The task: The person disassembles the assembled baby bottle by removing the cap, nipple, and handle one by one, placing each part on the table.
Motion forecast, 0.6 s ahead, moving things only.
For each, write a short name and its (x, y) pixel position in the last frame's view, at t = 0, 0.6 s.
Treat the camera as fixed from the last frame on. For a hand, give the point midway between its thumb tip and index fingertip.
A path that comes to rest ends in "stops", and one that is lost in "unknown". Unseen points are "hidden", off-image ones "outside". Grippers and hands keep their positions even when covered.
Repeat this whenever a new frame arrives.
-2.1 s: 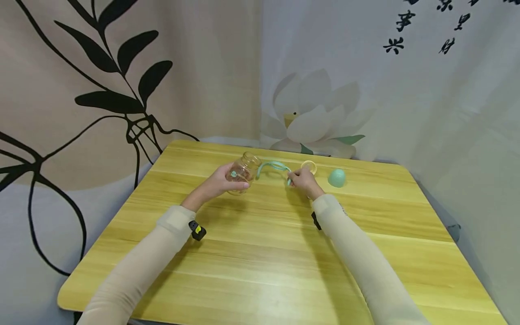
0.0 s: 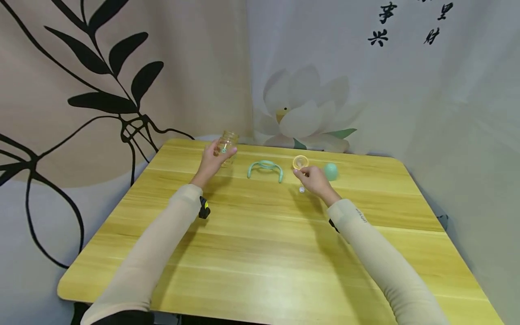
left hand: (225, 144) (222, 156)

